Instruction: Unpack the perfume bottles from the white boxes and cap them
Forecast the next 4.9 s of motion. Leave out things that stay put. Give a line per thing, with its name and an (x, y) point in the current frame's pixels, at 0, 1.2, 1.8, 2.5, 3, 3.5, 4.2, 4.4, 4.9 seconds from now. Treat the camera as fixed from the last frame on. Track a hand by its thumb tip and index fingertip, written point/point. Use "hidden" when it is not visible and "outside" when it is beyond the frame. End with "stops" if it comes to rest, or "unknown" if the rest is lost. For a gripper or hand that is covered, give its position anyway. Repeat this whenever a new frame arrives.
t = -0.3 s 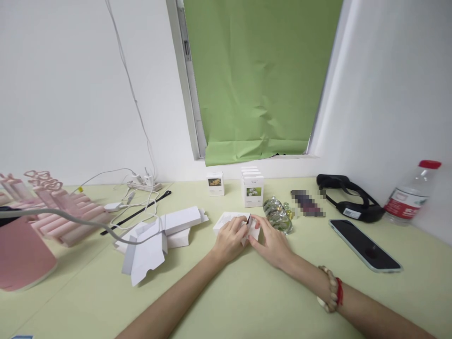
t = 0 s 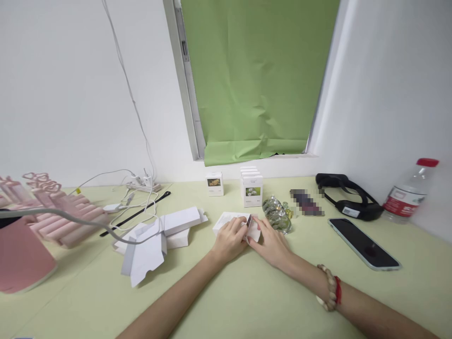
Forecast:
white perfume box with red flower picture: (234, 225) (236, 228) (227, 221) (226, 225) (225, 223) (226, 222) stops
gold bottle cap: hidden hidden (254, 225) (253, 240) (255, 240) (258, 240) (259, 237) stops
left hand: (240, 234)/(246, 234) (253, 245)/(262, 238) (236, 229)/(247, 212) (252, 246)/(256, 229) (248, 248)/(252, 223) (246, 243)/(252, 223) (248, 238)/(250, 225) stops
right hand: (251, 236)/(252, 218) (255, 241)/(255, 242) (253, 229)/(252, 225) (251, 245)/(256, 242) (257, 247)/(261, 243) (259, 245)/(265, 245) (253, 240)/(251, 228) (253, 239)/(249, 226) (254, 239)/(248, 232)

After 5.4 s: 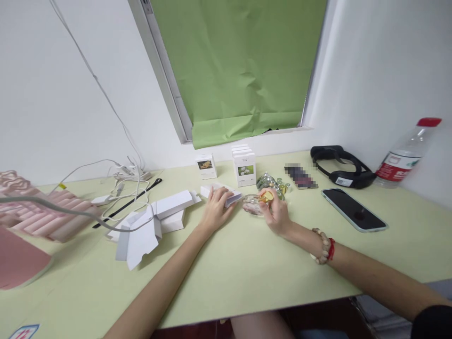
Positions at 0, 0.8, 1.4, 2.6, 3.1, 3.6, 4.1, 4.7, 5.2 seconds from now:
pink glass perfume bottle: (254, 205) (255, 218) (255, 222) (251, 221) (252, 221) (250, 223) (248, 218) stops
gold bottle cap: (266, 197) (256, 202) (260, 207) (254, 205) (252, 205) (251, 206) (250, 203) stops
left hand: (233, 204)/(234, 196) (250, 223)/(242, 218) (248, 221)/(244, 215) (251, 223)/(247, 215) (251, 221)/(245, 216) stops
right hand: (259, 202)/(257, 195) (255, 207)/(249, 199) (254, 210)/(253, 207) (248, 210)/(251, 207) (251, 209)/(244, 200) (248, 211)/(246, 202) (247, 211)/(244, 203) (248, 209)/(244, 197) (248, 207)/(245, 196)

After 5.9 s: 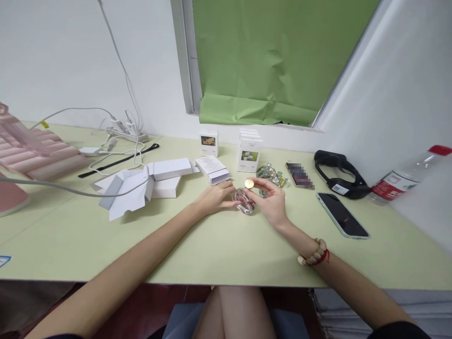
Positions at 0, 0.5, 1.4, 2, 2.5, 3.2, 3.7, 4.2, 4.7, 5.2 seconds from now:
pink glass perfume bottle: (244, 202) (244, 201) (243, 199) (244, 200) (244, 200) (244, 199) (244, 199) (244, 200) (247, 200) (259, 201)
gold bottle cap: (249, 185) (295, 158) (284, 186) (283, 187) (285, 182) (290, 185) (284, 181) stops
left hand: (240, 202)/(236, 195) (240, 203)/(234, 196) (239, 200)/(232, 195) (239, 200)/(233, 195) (239, 200)/(233, 194) (240, 200)/(234, 195) (240, 200)/(234, 194) (239, 200)/(233, 194) (242, 200)/(242, 189) (247, 208)/(250, 200)
right hand: (245, 190)/(248, 181) (287, 160)/(292, 156) (281, 193)/(281, 186) (281, 196)/(280, 188) (280, 189)/(280, 184) (287, 193)/(286, 183) (287, 189)/(283, 177) unknown

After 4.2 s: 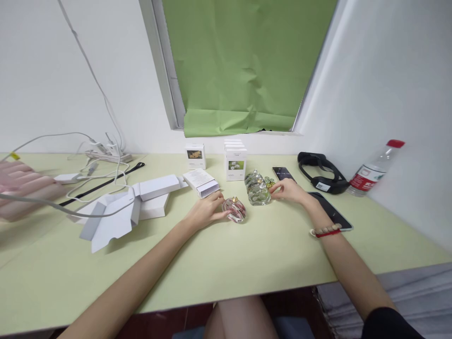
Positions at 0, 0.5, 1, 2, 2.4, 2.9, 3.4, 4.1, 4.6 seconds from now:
white perfume box with red flower picture: (202, 183) (202, 183) (202, 183) (202, 183) (202, 183) (202, 183) (196, 184) (207, 192) (210, 192)
pink glass perfume bottle: (235, 210) (237, 210) (249, 209) (259, 205) stops
left hand: (231, 211)/(224, 206) (233, 211)/(232, 200) (238, 218)/(241, 210) (249, 229)/(260, 210) (252, 228)/(261, 207) (252, 230)/(261, 208) (204, 196)/(200, 182) (218, 205)/(219, 197) (218, 207)/(222, 193)

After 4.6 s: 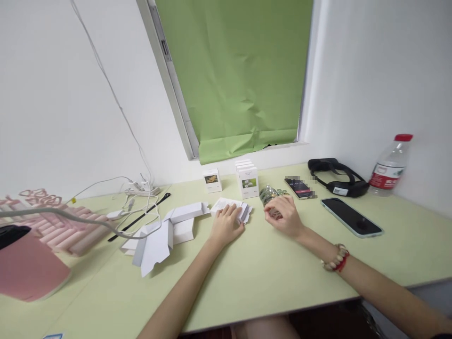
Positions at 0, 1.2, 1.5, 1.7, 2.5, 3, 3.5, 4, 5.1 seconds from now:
white perfume box with red flower picture: (231, 210) (240, 216) (237, 219) (233, 220) (233, 220) (229, 219) (223, 220) (222, 220) (215, 216)
white folded cardboard insert: hidden (256, 222) (255, 222) (252, 223) (252, 226) (248, 221) (246, 220) stops
left hand: (240, 223)/(242, 210) (253, 232)/(259, 216) (252, 230)/(253, 225) (249, 230)/(251, 223) (254, 238)/(257, 218) (249, 235)/(250, 211) (244, 233)/(245, 210) (249, 229)/(243, 203) (249, 222)/(239, 197)
right hand: (268, 209)/(267, 212) (259, 228)/(262, 232) (258, 231)/(260, 234) (258, 234)/(255, 233) (259, 236)/(254, 227) (261, 232)/(255, 225) (263, 226)/(256, 222) (259, 223)/(258, 204) (268, 213)/(269, 225)

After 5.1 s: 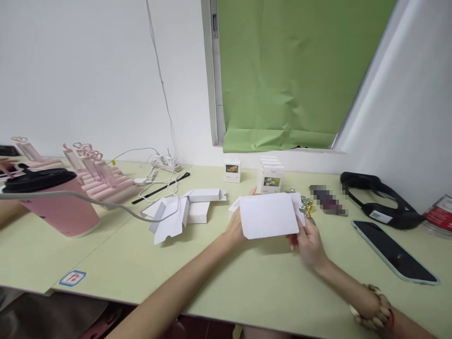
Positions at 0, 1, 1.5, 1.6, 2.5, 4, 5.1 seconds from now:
white perfume box with red flower picture: (236, 205) (256, 213) (256, 213) (256, 213) (252, 209) (257, 195) (270, 184)
white folded cardboard insert: (270, 215) (276, 212) (238, 195) (224, 189) (201, 190) stops
left hand: (267, 220)/(262, 192) (268, 229)/(270, 203) (247, 205)/(255, 186) (234, 198)/(241, 176) (260, 222)/(255, 201) (257, 205)/(252, 198) (263, 198)/(255, 191)
right hand: (294, 218)/(290, 230) (301, 214)/(297, 197) (285, 223)/(274, 216) (284, 223)/(273, 219) (278, 227)/(268, 227) (272, 234)/(264, 235) (268, 251)/(257, 254)

